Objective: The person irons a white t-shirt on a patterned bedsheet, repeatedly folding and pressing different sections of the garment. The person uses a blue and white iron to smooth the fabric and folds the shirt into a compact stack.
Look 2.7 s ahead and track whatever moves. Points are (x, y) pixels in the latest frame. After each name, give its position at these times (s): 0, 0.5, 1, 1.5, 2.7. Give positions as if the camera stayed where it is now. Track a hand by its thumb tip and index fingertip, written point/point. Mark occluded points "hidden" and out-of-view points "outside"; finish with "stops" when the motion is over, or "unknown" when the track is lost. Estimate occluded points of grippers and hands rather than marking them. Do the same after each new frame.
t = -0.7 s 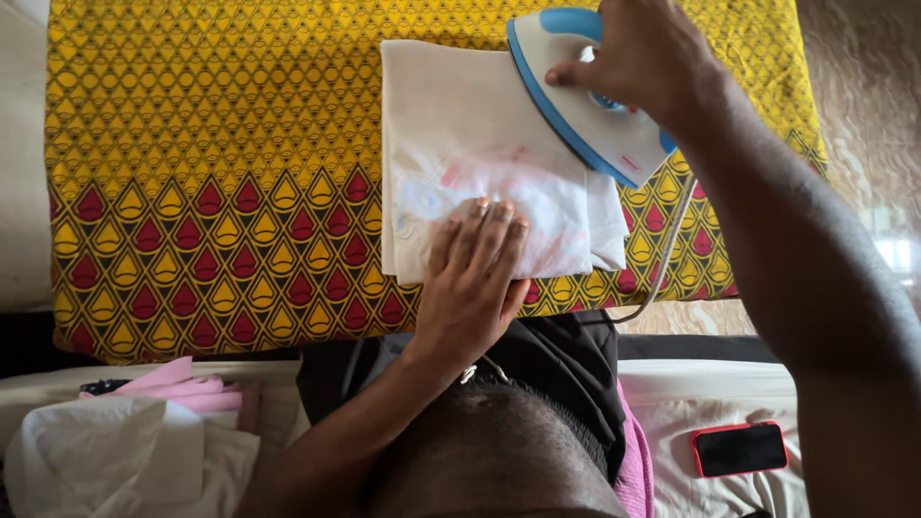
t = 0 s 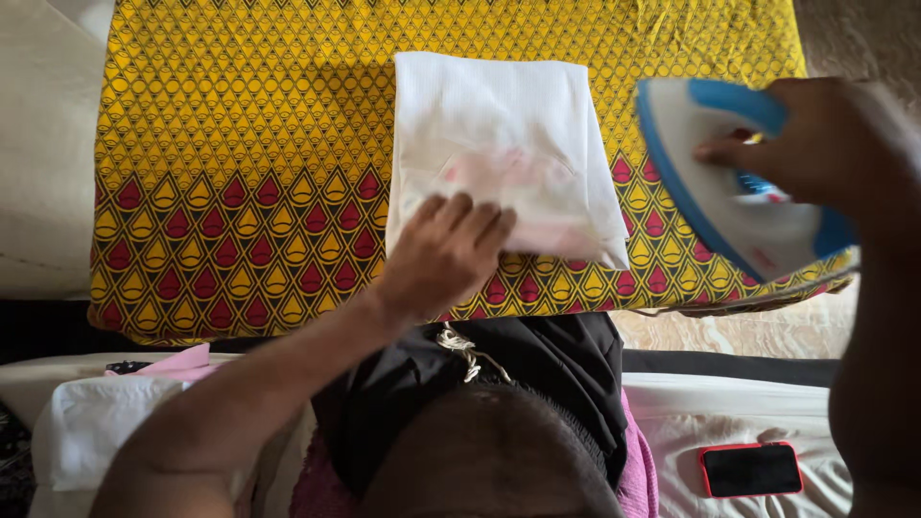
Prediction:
blue and white iron: (741, 176) (865, 173) (683, 121) (457, 63) (619, 196)
folded white t-shirt with striped collar: (501, 161) (546, 153) (471, 149) (478, 163) (478, 163)
left hand: (497, 234)/(510, 203) (522, 16)/(515, 22) (491, 252)/(486, 186) (482, 273)/(478, 201) (491, 264)/(488, 209)
right hand: (714, 162)/(753, 143) (823, 152)/(840, 138) (668, 88)/(715, 95) (412, 66)/(439, 17) (604, 149)/(622, 101)

